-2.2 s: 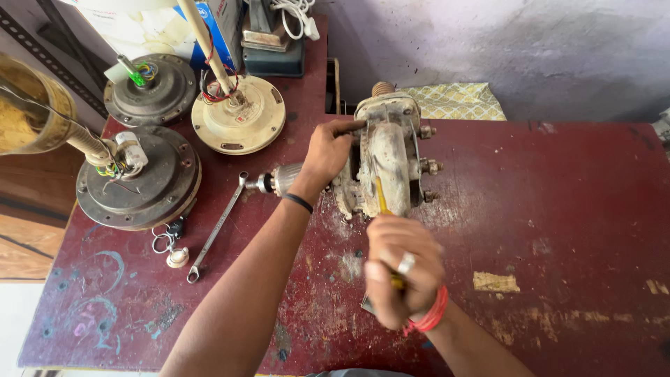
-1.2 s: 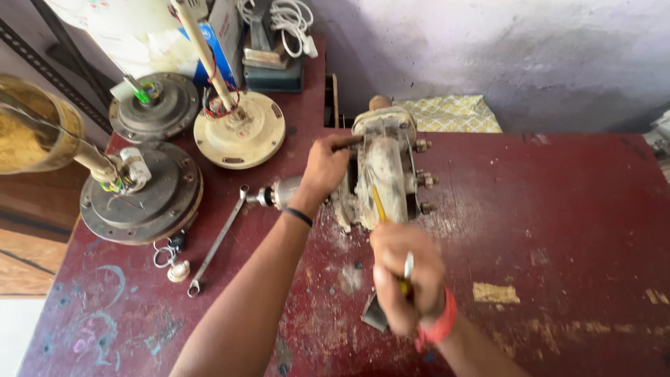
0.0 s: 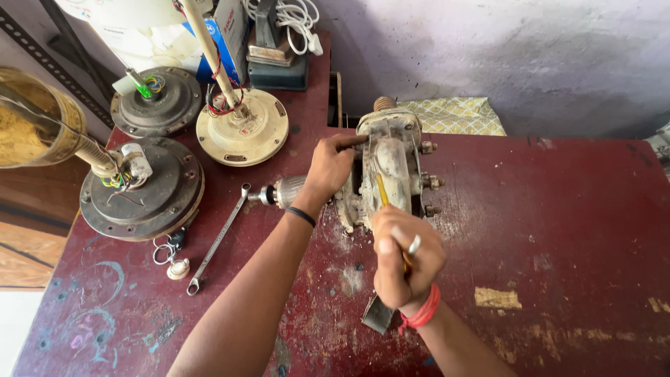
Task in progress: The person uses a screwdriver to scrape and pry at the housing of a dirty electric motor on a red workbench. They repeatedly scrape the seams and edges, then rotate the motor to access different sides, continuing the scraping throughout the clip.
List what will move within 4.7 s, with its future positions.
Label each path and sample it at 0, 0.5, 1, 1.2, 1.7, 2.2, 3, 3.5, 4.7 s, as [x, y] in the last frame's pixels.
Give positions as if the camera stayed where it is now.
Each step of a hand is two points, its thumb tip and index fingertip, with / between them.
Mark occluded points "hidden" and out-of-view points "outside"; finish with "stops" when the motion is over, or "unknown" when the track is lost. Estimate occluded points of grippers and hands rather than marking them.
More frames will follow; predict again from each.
yellow-handled screwdriver: [386, 207] [383, 202] [382, 225] [378, 216] [379, 222] [375, 213] [364, 227] [356, 224] [363, 222]
left hand: [350, 157]/[362, 144] [351, 148]/[363, 134] [349, 152]/[363, 138] [350, 150]/[363, 136] [350, 150]/[363, 135] [351, 148]/[361, 140] [366, 178]/[369, 201] [364, 182]/[375, 198] [364, 177]/[374, 194]
right hand: [386, 248]/[392, 274] [391, 243]/[391, 266] [378, 252]/[382, 281] [373, 248]/[378, 274] [374, 259]/[375, 281] [372, 257]/[374, 275] [343, 257]/[351, 279] [340, 258]/[358, 281] [348, 245]/[363, 268]

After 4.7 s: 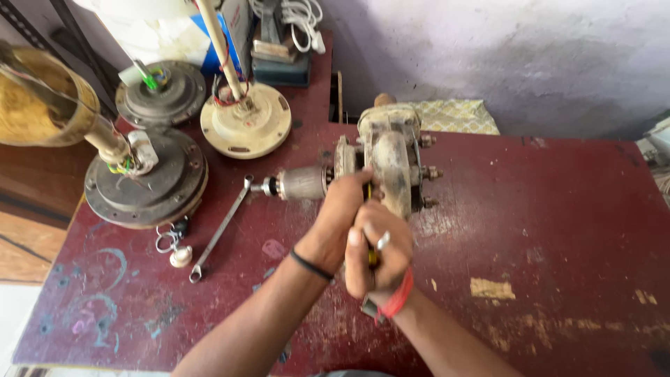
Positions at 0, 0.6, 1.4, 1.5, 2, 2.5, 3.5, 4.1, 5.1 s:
yellow-handled screwdriver: [371, 207] [365, 224] [363, 184] [367, 178] [366, 188] [370, 173] [366, 203] stops
left hand: [368, 169]/[378, 186] [363, 182]/[372, 196] [364, 178]/[365, 150] [367, 170]/[370, 149] [368, 176]/[368, 150] [359, 166]/[357, 140] [350, 178]/[360, 149] stops
right hand: [356, 228]/[369, 251] [345, 233]/[365, 258] [326, 229]/[354, 243] [319, 219]/[342, 229] [335, 219]/[357, 237] [350, 202]/[361, 222] [343, 230]/[361, 253] [342, 236]/[360, 256] [337, 255]/[360, 271]

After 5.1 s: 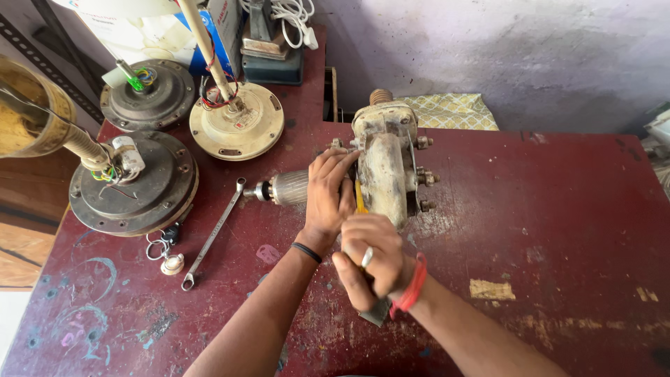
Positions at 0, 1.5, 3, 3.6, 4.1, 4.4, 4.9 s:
yellow-handled screwdriver: [362, 212] [370, 235] [386, 233] [380, 219] [376, 216] [374, 226] [379, 201]
left hand: [346, 179]/[356, 151] [368, 202]/[360, 160] [373, 204]/[359, 154] [373, 202]/[362, 153] [368, 200]/[359, 150] stops
right hand: [332, 267]/[357, 283] [345, 266]/[370, 294] [374, 292]/[395, 310] [360, 273]/[388, 292] [348, 251]/[369, 273] [348, 259]/[370, 282] [364, 236]/[386, 258]

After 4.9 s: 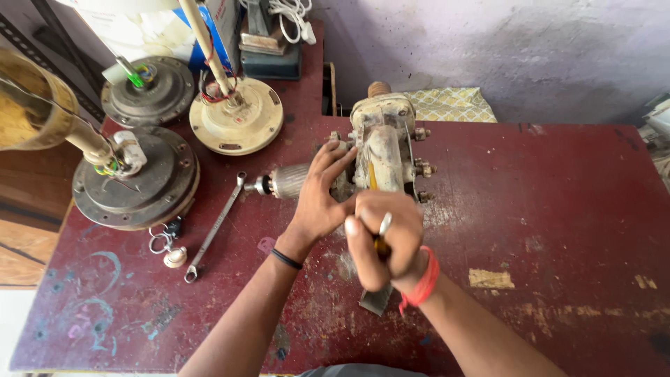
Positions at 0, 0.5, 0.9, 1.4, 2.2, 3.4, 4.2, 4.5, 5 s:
yellow-handled screwdriver: [374, 192] [369, 169] [456, 220] [458, 180] [438, 156] [451, 164] [451, 170] [439, 174] [441, 159]
left hand: [363, 197]/[355, 146] [365, 199]/[353, 147] [381, 153]/[370, 129] [418, 184]/[426, 132] [422, 134]/[411, 123] [423, 128]/[412, 119] stops
right hand: [359, 227]/[381, 248] [338, 202]/[366, 225] [475, 277]/[470, 288] [495, 219]/[488, 237] [467, 175]/[463, 173] [495, 160]/[485, 190] [485, 169]/[475, 206] [457, 185]/[448, 215] [462, 175]/[455, 209]

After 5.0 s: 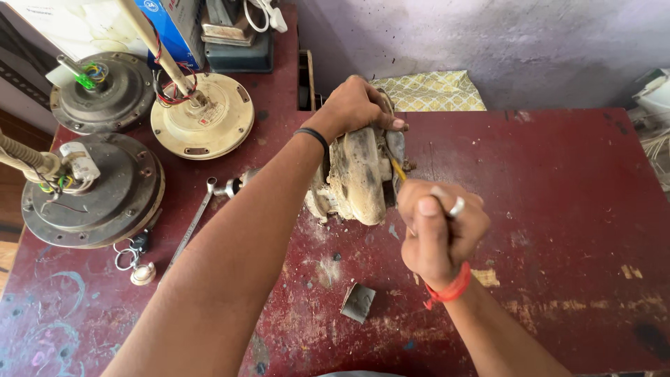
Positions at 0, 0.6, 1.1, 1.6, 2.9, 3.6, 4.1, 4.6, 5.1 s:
yellow-handled screwdriver: [406, 181] [421, 185] [419, 173] [419, 193] [456, 54] [426, 59] [417, 46] [419, 49] [401, 55]
left hand: [403, 131]/[389, 118] [402, 130]/[389, 119] [404, 129]/[389, 118] [403, 129]/[387, 118] [393, 125]/[384, 116] [384, 121]/[385, 111] [386, 123]/[386, 116] [380, 115]/[375, 116] [386, 107]/[382, 115]
right hand: [427, 203]/[424, 235] [469, 194]/[459, 229] [467, 185]/[460, 223] [456, 200]/[447, 231] [439, 67]/[441, 57] [400, 100]/[409, 80] [391, 94]/[404, 73] [395, 93]/[406, 78] [385, 97]/[396, 86]

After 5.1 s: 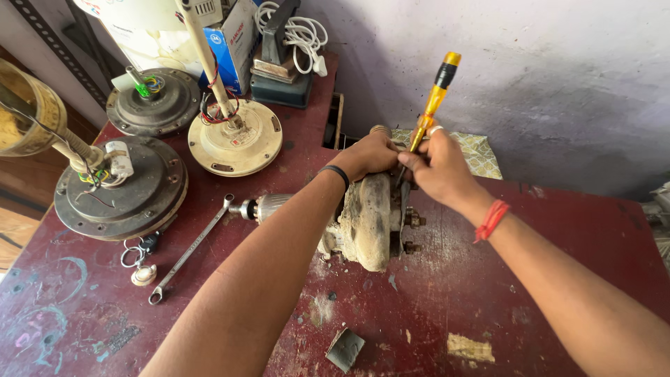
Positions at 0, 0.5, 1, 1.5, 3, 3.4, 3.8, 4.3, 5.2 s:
yellow-handled screwdriver: [427, 118] [433, 121] [436, 115] [428, 115] [453, 114] [450, 117] [441, 128] [446, 119] [441, 130]
right hand: [406, 152]/[418, 144] [406, 156]/[416, 143] [404, 156]/[411, 163] [405, 153]/[418, 145] [419, 147]/[421, 154] [414, 162]/[417, 162] [413, 167]/[417, 164] [416, 159]/[420, 161] [410, 169]/[414, 171]

